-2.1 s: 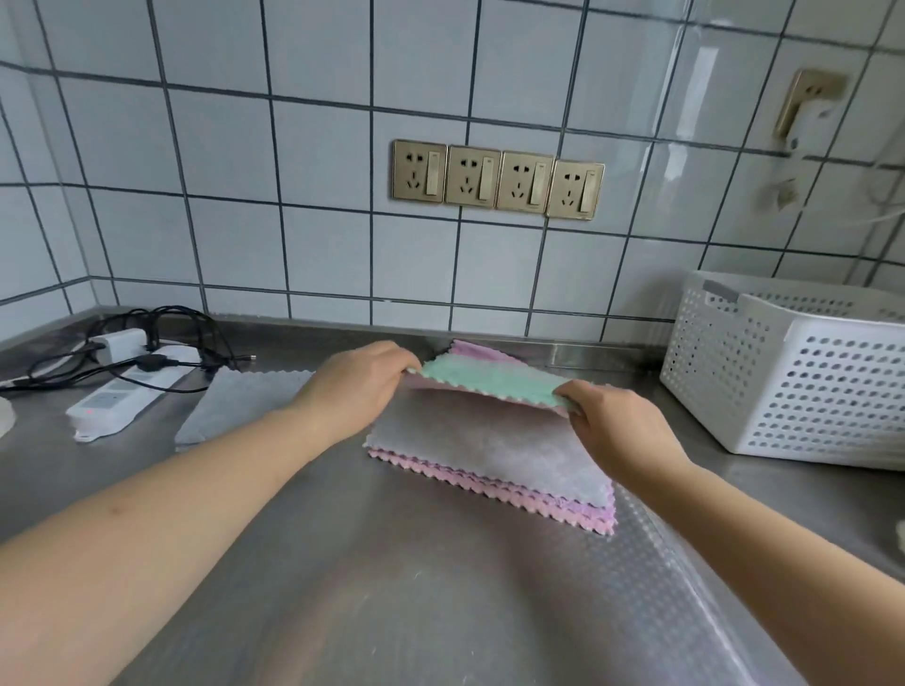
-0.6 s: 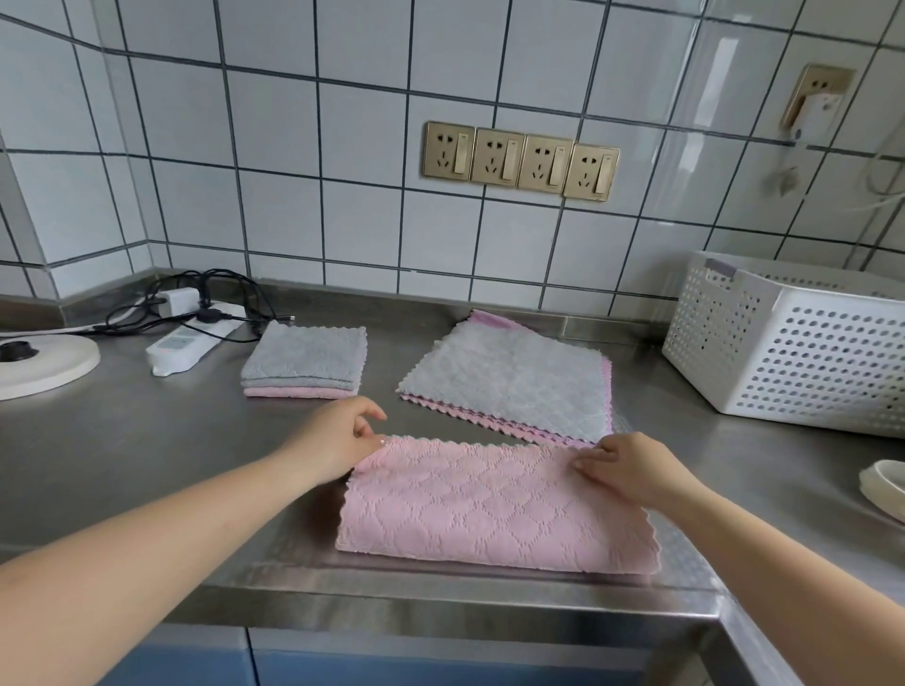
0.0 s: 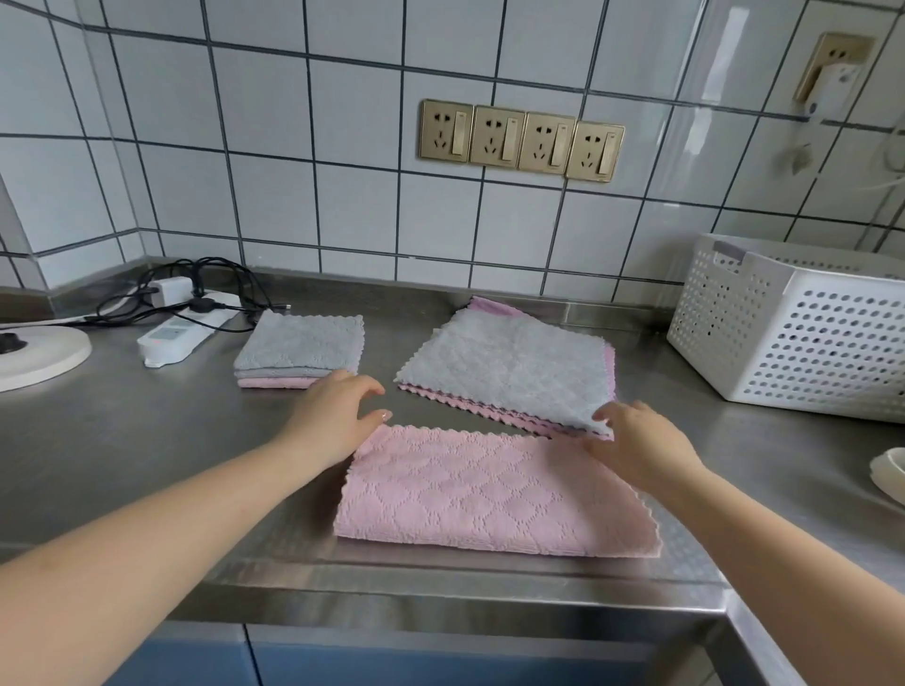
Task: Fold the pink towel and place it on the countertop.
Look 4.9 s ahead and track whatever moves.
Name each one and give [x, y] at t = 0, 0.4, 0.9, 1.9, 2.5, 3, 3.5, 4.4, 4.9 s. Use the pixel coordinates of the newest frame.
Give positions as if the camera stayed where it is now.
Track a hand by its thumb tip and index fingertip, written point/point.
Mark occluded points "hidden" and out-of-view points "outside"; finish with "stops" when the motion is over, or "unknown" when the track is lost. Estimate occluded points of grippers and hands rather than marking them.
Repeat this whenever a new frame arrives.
pink towel with green reverse: [495, 491] [483, 486] [490, 494] [439, 531] [421, 546] [415, 555] [417, 543] [410, 557] [415, 558]
left hand: [389, 406]/[384, 386] [468, 474]/[468, 432] [426, 474]/[402, 423] [343, 520]/[368, 527] [307, 633]/[361, 567] outside/[354, 610] [365, 674]/[347, 600] [341, 684]/[362, 653] outside/[346, 604]
right hand: [584, 435]/[594, 419] [477, 468]/[475, 440] [548, 480]/[562, 440] [502, 494]/[487, 493] [520, 582]/[496, 566] [507, 620]/[482, 588] [522, 580]/[500, 571] [519, 619]/[458, 554] [523, 586]/[451, 564]

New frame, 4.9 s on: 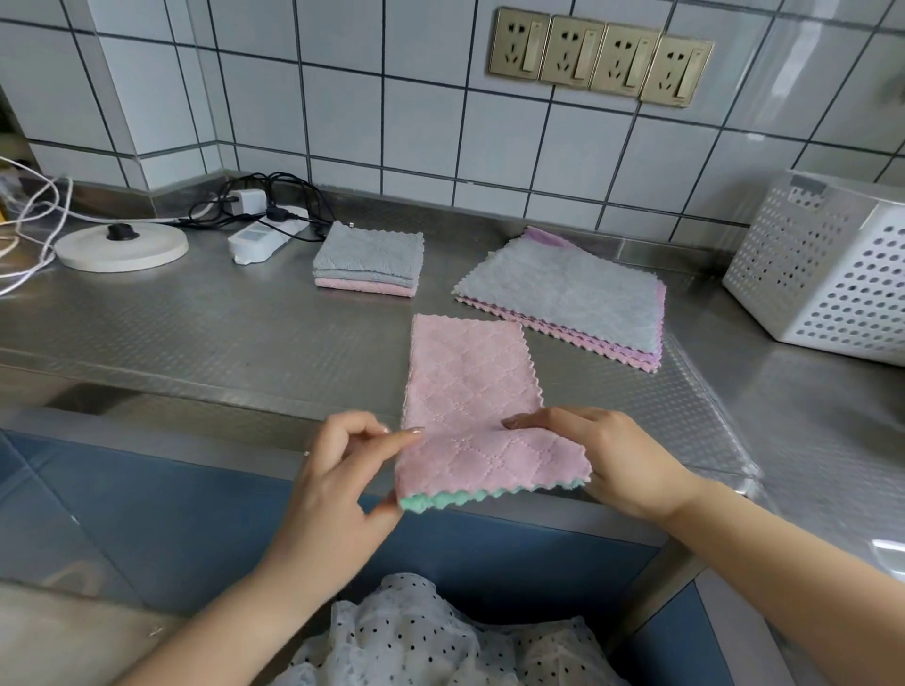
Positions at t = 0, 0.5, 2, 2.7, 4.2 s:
pink towel with green reverse: [478, 413] [474, 342] [464, 351] [466, 350] [372, 242]
left hand: [408, 498]/[424, 434] [429, 315]/[400, 264] [455, 337]/[453, 310] [440, 325]/[434, 287] [340, 235]/[336, 220]
right hand: [566, 448]/[506, 425] [516, 323]/[543, 343] [461, 338]/[466, 321] [493, 348]/[513, 324] [401, 241]/[400, 238]

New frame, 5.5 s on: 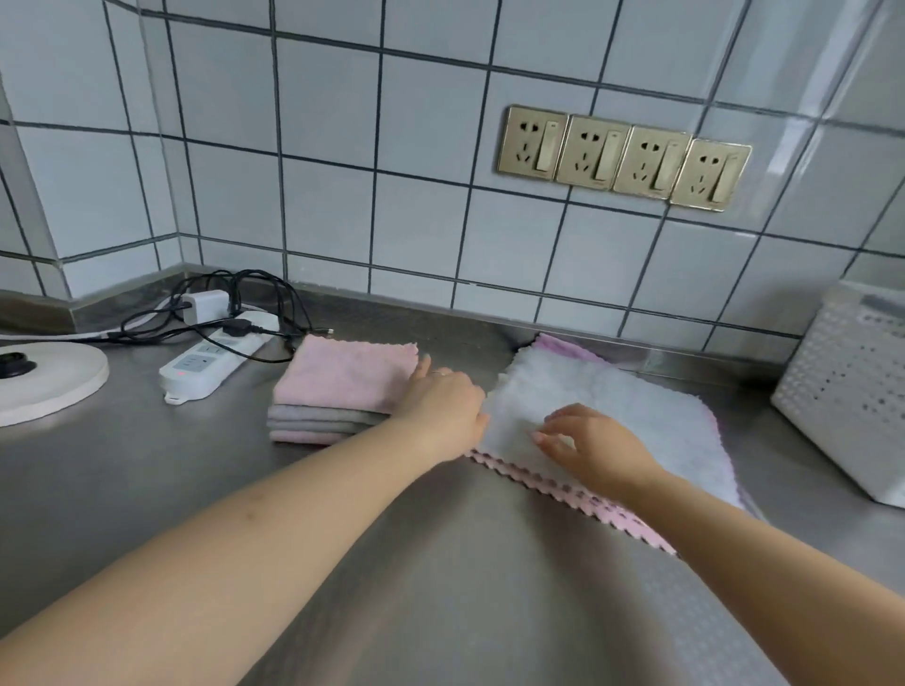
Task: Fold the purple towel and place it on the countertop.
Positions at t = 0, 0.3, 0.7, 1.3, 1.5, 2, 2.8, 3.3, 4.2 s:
purple towel with gray reverse: [611, 413] [611, 413] [600, 421] [598, 411] [598, 415] [594, 402] [563, 644] [546, 589] [540, 572]
left hand: [485, 406]/[475, 400] [554, 464]/[556, 438] [554, 472]/[543, 451] [547, 444]/[540, 437] [528, 451]/[541, 445] [498, 384]/[523, 375] [428, 679]/outside [412, 545]/[400, 508] [407, 522]/[416, 476]
right hand: [533, 435]/[534, 436] [598, 491]/[591, 463] [605, 480]/[612, 491] [608, 450]/[624, 457] [611, 471]/[606, 452] [721, 449]/[694, 424] outside [709, 553]/[719, 571] [704, 538]/[717, 519]

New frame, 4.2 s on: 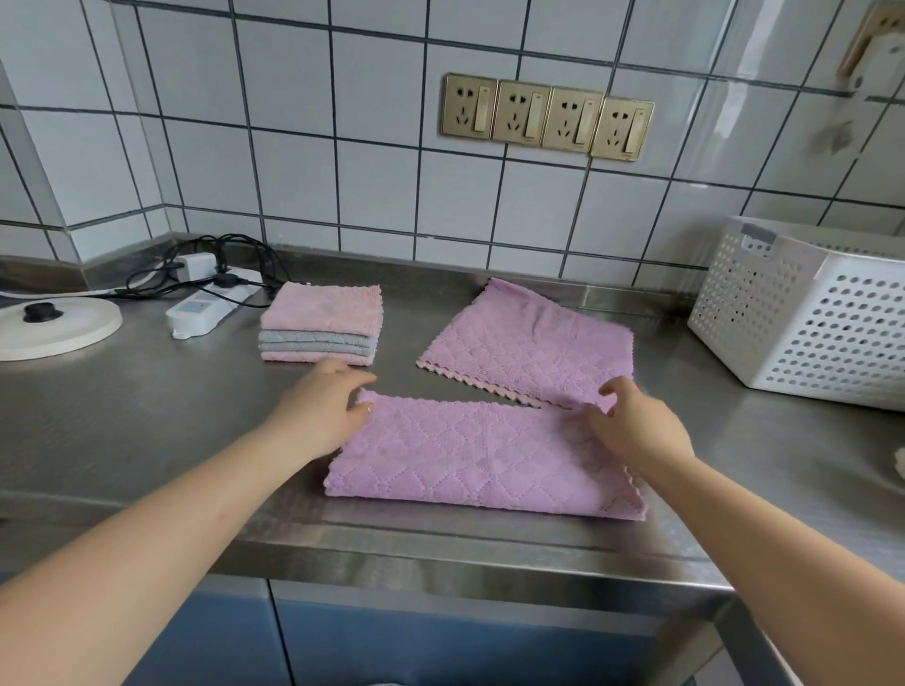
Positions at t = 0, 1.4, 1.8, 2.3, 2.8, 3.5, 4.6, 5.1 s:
purple towel with gray reverse: [484, 455] [471, 448] [454, 439] [471, 516] [452, 539] [456, 421] [453, 446] [452, 436]
left hand: [367, 401]/[374, 373] [461, 539]/[479, 531] [437, 544]/[470, 533] [363, 488]/[390, 500] [359, 552]/[420, 500] [408, 421]/[410, 414] [437, 399]/[449, 387] [431, 428]/[424, 390]
right hand: [588, 402]/[603, 393] [511, 418]/[491, 413] [485, 406]/[471, 410] [518, 464]/[516, 464] [556, 565]/[497, 511] [502, 419]/[533, 446] [465, 393]/[464, 370] [467, 430]/[477, 399]

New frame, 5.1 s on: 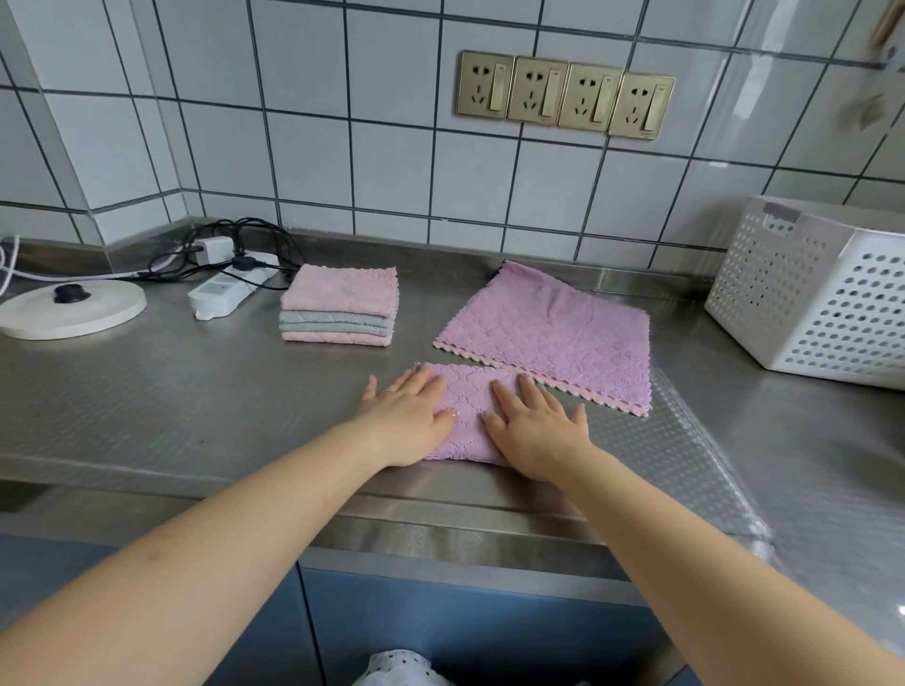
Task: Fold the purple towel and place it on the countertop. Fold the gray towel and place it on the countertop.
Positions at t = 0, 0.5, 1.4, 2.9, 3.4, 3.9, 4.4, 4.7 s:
purple towel with gray reverse: [471, 413] [467, 410] [358, 265] [349, 283] [341, 281] stops
gray towel with purple reverse: [554, 334] [554, 334] [554, 334] [554, 334] [554, 334] [559, 325] [562, 319] [554, 314]
left hand: [450, 405]/[442, 369] [437, 383]/[442, 355] [331, 248]/[337, 228] [329, 269]/[329, 281] [474, 325]/[487, 316] [510, 347]/[503, 346] [494, 326]/[499, 328] [463, 307]/[478, 314]
right hand: [485, 408]/[494, 378] [500, 410]/[511, 381] [392, 266]/[394, 248] [375, 275]/[373, 277] [529, 329]/[519, 327] [557, 377]/[570, 373] [555, 346]/[555, 341] [618, 347]/[603, 348]

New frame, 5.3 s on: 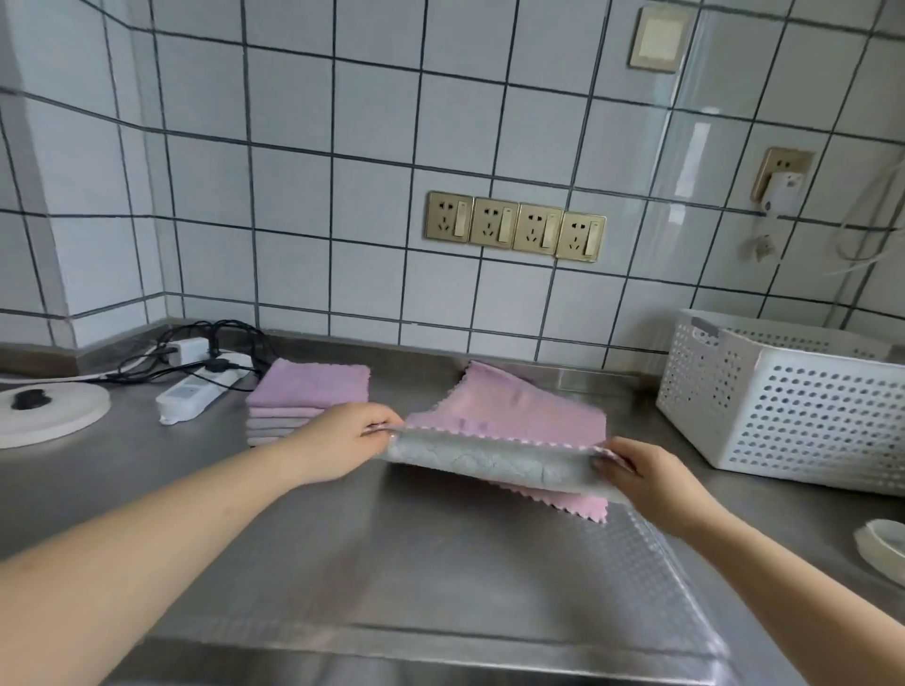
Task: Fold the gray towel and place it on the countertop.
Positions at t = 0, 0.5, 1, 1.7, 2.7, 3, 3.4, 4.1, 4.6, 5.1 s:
gray towel with purple reverse: [495, 453] [458, 571] [454, 548] [453, 539] [446, 543] [437, 534] [439, 535] [416, 609] [413, 603] [426, 517]
left hand: [391, 431]/[408, 439] [349, 542]/[328, 555] [341, 495]/[329, 504] [351, 483]/[343, 465] [387, 521]/[374, 480] [466, 607]/[467, 594] [418, 632]/[437, 615] [343, 577]/[379, 566] [313, 630]/[396, 584] [385, 505]/[388, 452]
right hand: [597, 462]/[588, 467] [565, 559]/[587, 579] [556, 499]/[578, 524] [554, 487]/[564, 502] [500, 527]/[516, 489] [461, 492]/[448, 492] [461, 492]/[443, 494] [471, 576]/[457, 567] [479, 649]/[448, 622] [473, 497]/[494, 529]

